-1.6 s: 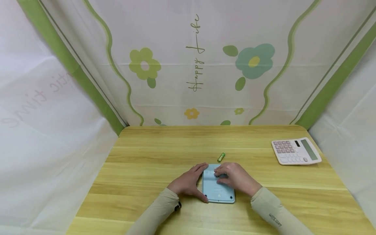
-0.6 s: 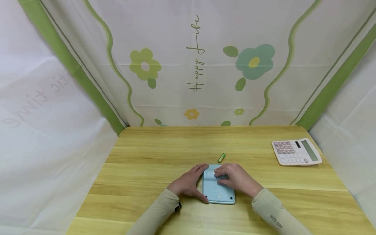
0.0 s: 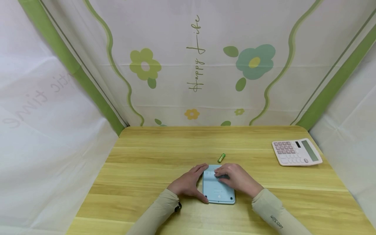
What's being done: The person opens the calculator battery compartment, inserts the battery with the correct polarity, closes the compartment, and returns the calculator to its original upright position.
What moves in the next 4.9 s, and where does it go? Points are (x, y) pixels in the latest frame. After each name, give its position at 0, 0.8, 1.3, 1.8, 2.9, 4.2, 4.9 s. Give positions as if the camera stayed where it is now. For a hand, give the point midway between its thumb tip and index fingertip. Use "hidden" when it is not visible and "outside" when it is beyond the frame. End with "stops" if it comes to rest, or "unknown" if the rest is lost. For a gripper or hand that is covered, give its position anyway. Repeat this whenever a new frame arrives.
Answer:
light blue calculator: (219, 185) (219, 185) (219, 185) (219, 185) (219, 186) (228, 180) (229, 187)
right hand: (217, 180) (217, 180) (217, 180) (218, 180) (228, 180) (232, 171) (237, 172)

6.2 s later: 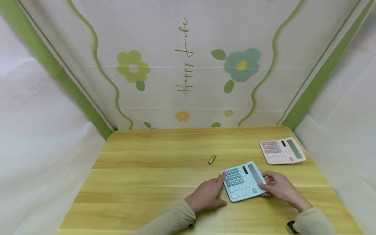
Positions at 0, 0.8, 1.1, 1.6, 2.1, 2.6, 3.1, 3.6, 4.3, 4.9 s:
light blue calculator: (244, 181) (281, 179) (290, 179) (295, 178) stops
pale pink calculator: (283, 151) (283, 151) (283, 151) (283, 151) (283, 151) (283, 151) (282, 150) (271, 149) (247, 150) (244, 156)
left hand: (227, 190) (264, 200) (274, 202) (279, 202) (281, 201) (266, 187) (249, 166) (244, 164) (233, 161) (227, 160)
right hand: (261, 182) (300, 183) (310, 183) (317, 183) (318, 182) (320, 169) (301, 150) (290, 150) (264, 148) (259, 149)

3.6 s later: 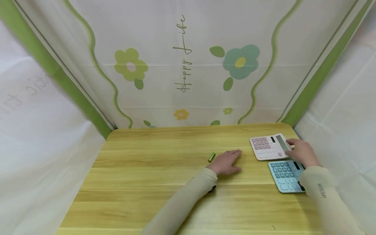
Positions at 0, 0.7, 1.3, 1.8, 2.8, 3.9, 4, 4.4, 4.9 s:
pale pink calculator: (271, 147) (247, 148) (244, 154) (241, 158) (233, 168) (219, 176) (219, 177) (215, 178) (215, 178)
left hand: (243, 161) (232, 159) (227, 158) (226, 160) (220, 179) (209, 183) (208, 182) (205, 182) (204, 180)
right hand: (290, 148) (264, 145) (259, 146) (255, 148) (242, 155) (225, 161) (224, 162) (220, 162) (220, 163)

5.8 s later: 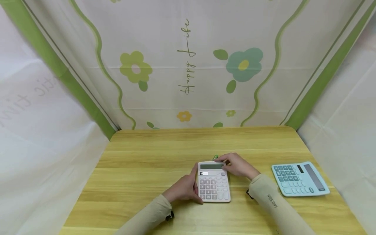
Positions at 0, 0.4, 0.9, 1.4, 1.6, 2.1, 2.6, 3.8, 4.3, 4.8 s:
left hand: (200, 183) (199, 183) (198, 183) (198, 183) (198, 183) (200, 183) (201, 180) (212, 177) (217, 182) (216, 183)

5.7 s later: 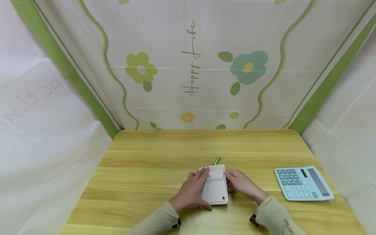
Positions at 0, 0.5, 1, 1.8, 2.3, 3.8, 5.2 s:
pale pink battery cover: (214, 174) (214, 174) (214, 175) (213, 175) hidden (222, 163) (234, 172)
right hand: (222, 178) (227, 181) (227, 183) (219, 176) (211, 179) (223, 162) (233, 167)

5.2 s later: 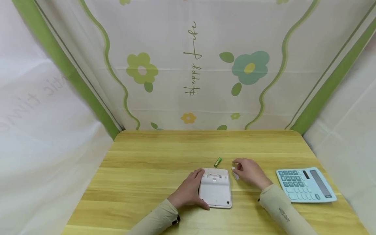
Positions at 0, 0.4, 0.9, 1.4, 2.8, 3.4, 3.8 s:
green battery: (217, 162) (217, 162) (218, 160) (216, 157) (220, 147) (215, 151) (215, 155)
right hand: (234, 168) (220, 161) (214, 163) (213, 157) (222, 141) (219, 148) (217, 153)

